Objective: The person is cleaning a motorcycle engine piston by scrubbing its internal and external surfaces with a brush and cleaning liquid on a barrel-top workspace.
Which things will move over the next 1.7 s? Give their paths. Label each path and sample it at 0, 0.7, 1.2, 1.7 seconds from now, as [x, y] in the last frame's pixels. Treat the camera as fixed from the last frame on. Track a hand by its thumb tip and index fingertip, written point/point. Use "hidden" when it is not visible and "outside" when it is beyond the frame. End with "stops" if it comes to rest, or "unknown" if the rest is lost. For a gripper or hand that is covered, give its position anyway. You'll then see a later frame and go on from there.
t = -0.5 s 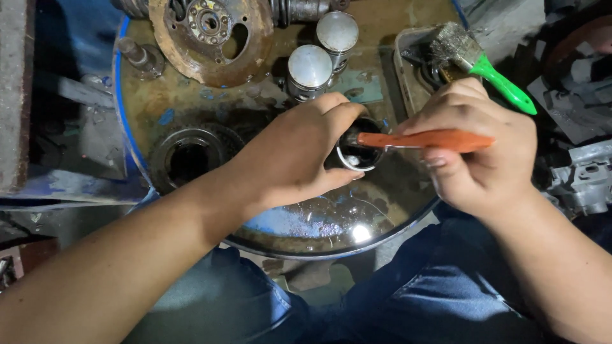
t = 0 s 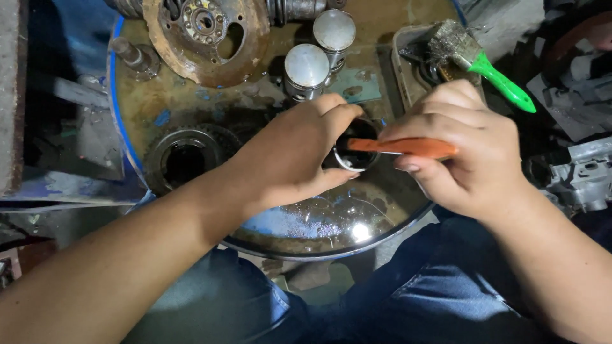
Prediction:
orange-handled brush: [400, 146] [424, 138] [411, 139] [401, 148]
right hand: [402, 162]/[383, 139] [436, 149]/[408, 131] [418, 156]/[396, 132] [405, 164]/[384, 143]

